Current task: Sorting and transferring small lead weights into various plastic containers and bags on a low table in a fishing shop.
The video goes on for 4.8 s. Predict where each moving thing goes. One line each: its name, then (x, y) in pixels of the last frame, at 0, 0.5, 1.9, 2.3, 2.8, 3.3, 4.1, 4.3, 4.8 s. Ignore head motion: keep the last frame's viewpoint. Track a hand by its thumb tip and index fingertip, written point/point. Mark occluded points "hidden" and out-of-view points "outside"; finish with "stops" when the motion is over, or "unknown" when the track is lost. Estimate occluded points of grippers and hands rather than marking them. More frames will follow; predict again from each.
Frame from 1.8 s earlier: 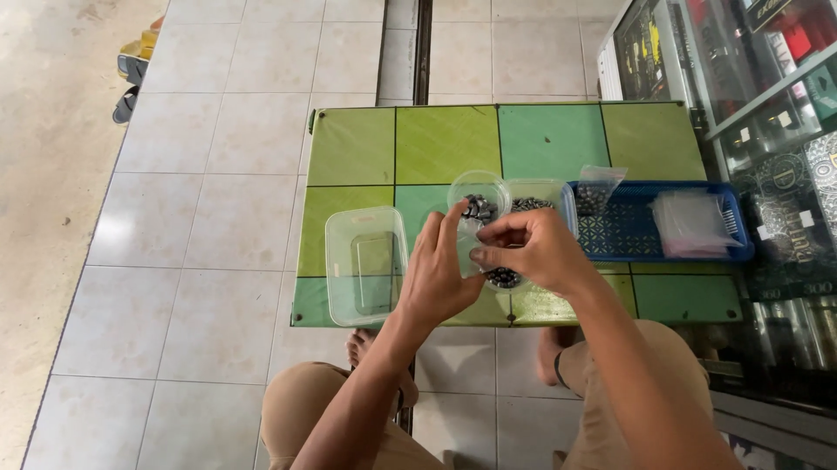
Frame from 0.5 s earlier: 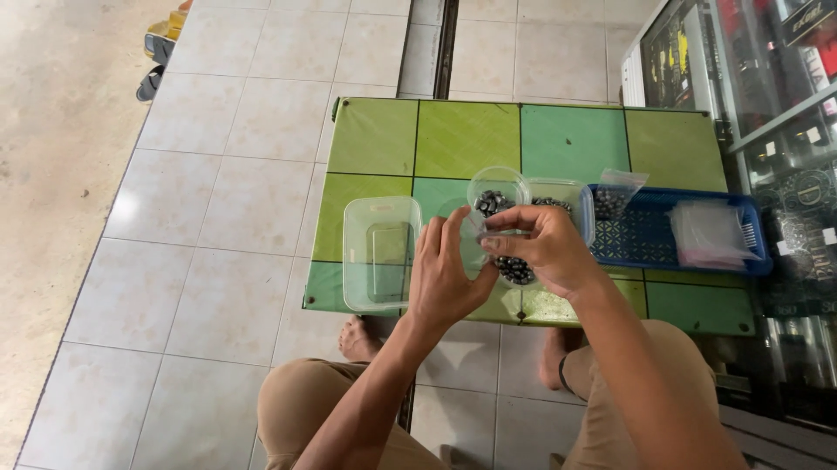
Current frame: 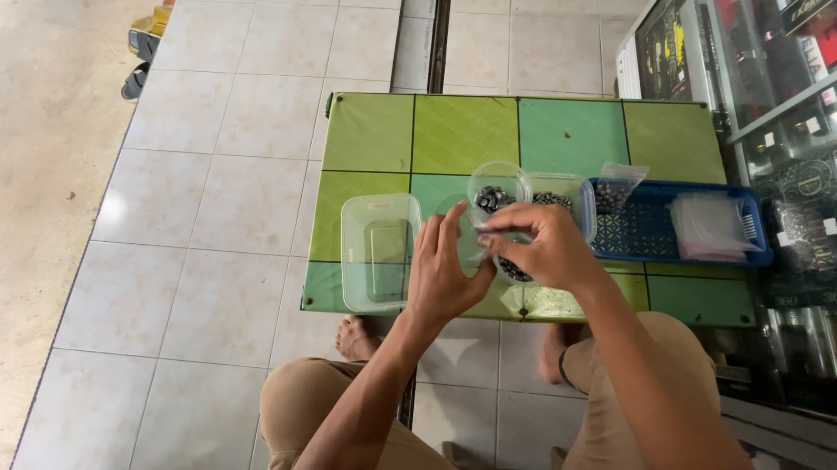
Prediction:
small clear zip bag: (475, 240) (494, 246) (485, 242) (485, 244) (483, 239) (494, 246) stops
handful of small lead weights: hidden hidden hidden hidden hidden (524, 241) (513, 228) stops
left hand: (484, 257)/(467, 201) (514, 260)/(492, 199) (498, 261)/(495, 239) (496, 256)/(499, 245) (494, 246)/(497, 238) (508, 265)/(496, 228) (510, 249)/(495, 238) stops
right hand: (484, 245)/(482, 231) (506, 242)/(498, 237) (503, 259)/(515, 263) (510, 256)/(509, 258) (507, 249)/(502, 240) (524, 251)/(521, 241) (512, 239)/(510, 221) (509, 245)/(505, 223) (502, 239)/(500, 223)

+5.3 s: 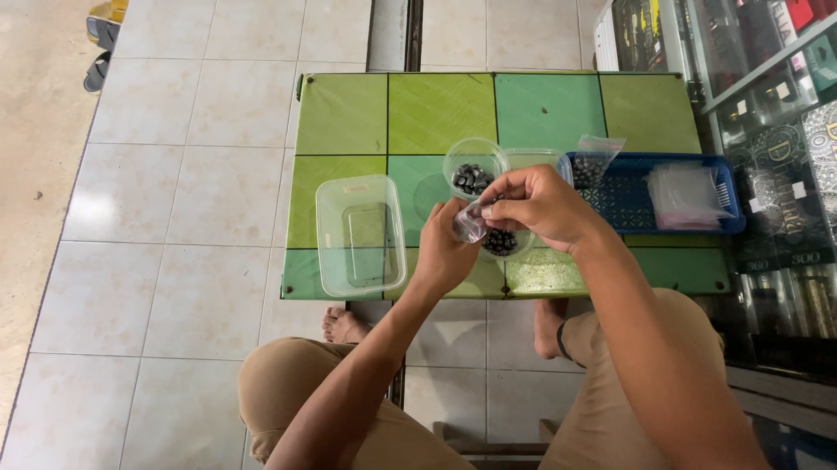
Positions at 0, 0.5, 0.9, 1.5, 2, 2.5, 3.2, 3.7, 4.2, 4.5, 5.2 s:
right hand: (487, 212)/(484, 202) (491, 204)/(482, 203) (483, 208)/(482, 203) (485, 212)/(482, 201) (483, 216)/(484, 200) (495, 211)/(486, 203) (492, 215)/(480, 193) (481, 217)/(477, 196) (479, 240)/(497, 242) (483, 259)/(512, 249) (487, 266)/(494, 250)

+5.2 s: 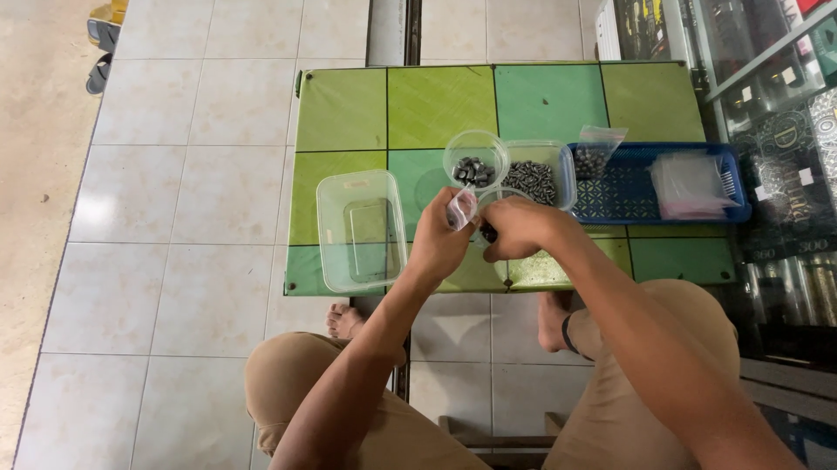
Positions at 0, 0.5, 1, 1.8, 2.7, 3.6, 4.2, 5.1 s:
left hand: (477, 219)/(475, 204) (477, 223)/(477, 208) (477, 221)/(475, 209) (487, 225)/(473, 212) (489, 229)/(472, 213) (487, 230)/(474, 217) (488, 226)/(471, 218) (494, 226)/(478, 216)
right hand: (488, 261)/(495, 244) (487, 236)/(497, 246) (494, 242)/(491, 236) (494, 209)/(490, 197) (484, 206)/(480, 200) (485, 208)/(483, 204) (487, 204)/(481, 199) (491, 200)/(486, 196)

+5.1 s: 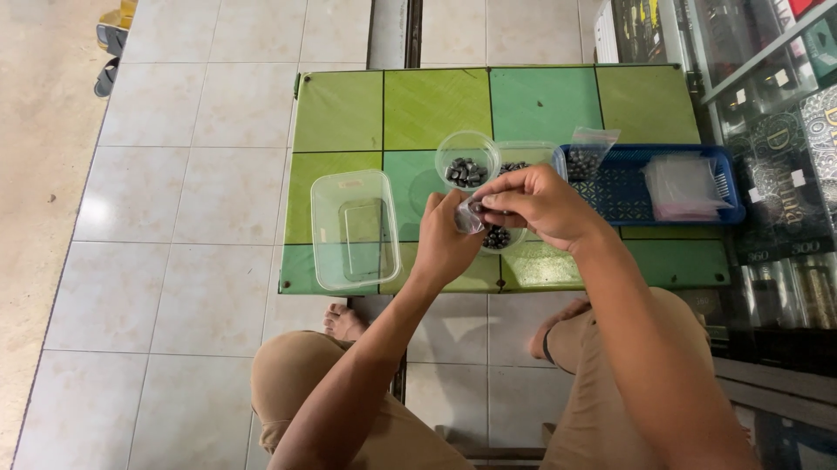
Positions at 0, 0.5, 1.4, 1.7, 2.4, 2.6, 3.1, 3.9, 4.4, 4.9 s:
small clear zip bag: (469, 217) (468, 217) (466, 219) (465, 218) (455, 211) (452, 211) (460, 215) (460, 213) (466, 222) (469, 220)
left hand: (488, 226)/(473, 216) (487, 227)/(469, 218) (480, 225)/(469, 216) (478, 227)/(467, 215) (469, 225)/(457, 210) (461, 220)/(455, 211) (476, 208)/(460, 210) (464, 219)/(456, 208) (467, 228)/(461, 216) (477, 233)/(462, 216)
right hand: (486, 200)/(481, 196) (491, 207)/(481, 198) (480, 211)/(479, 197) (481, 212)/(473, 202) (502, 202)/(492, 201) (488, 225)/(497, 234) (487, 231)/(497, 239) (489, 229)/(495, 240) (488, 224)/(492, 221) (484, 210)/(482, 204)

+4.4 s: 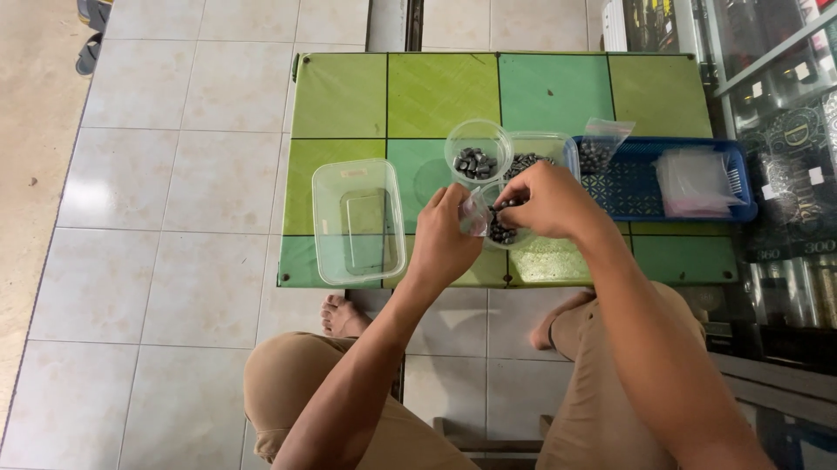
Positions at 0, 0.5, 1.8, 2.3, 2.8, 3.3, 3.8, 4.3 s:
right hand: (497, 217)/(501, 213) (494, 203)/(492, 196) (491, 201)/(487, 199) (486, 208)/(484, 199) (492, 201)/(490, 196) (498, 190)/(487, 194) (496, 197)/(487, 195) (495, 200)/(486, 193)

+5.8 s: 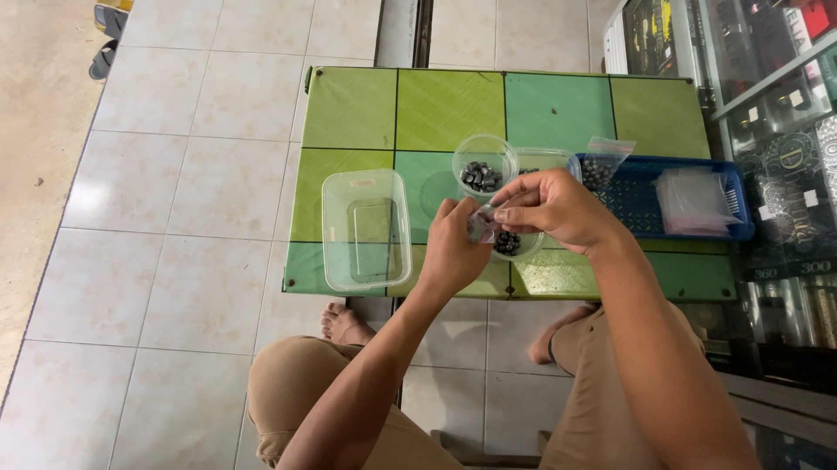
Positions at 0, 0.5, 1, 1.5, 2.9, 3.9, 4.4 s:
left hand: (492, 231)/(479, 224) (489, 228)/(478, 223) (479, 223)/(474, 220) (475, 226)/(479, 220) (489, 231)/(480, 221) stops
right hand: (500, 216)/(495, 205) (504, 210)/(497, 202) (492, 226)/(504, 237) (495, 236)/(496, 241) (495, 214)/(496, 203) (494, 209)/(492, 205) (497, 217)/(491, 206)

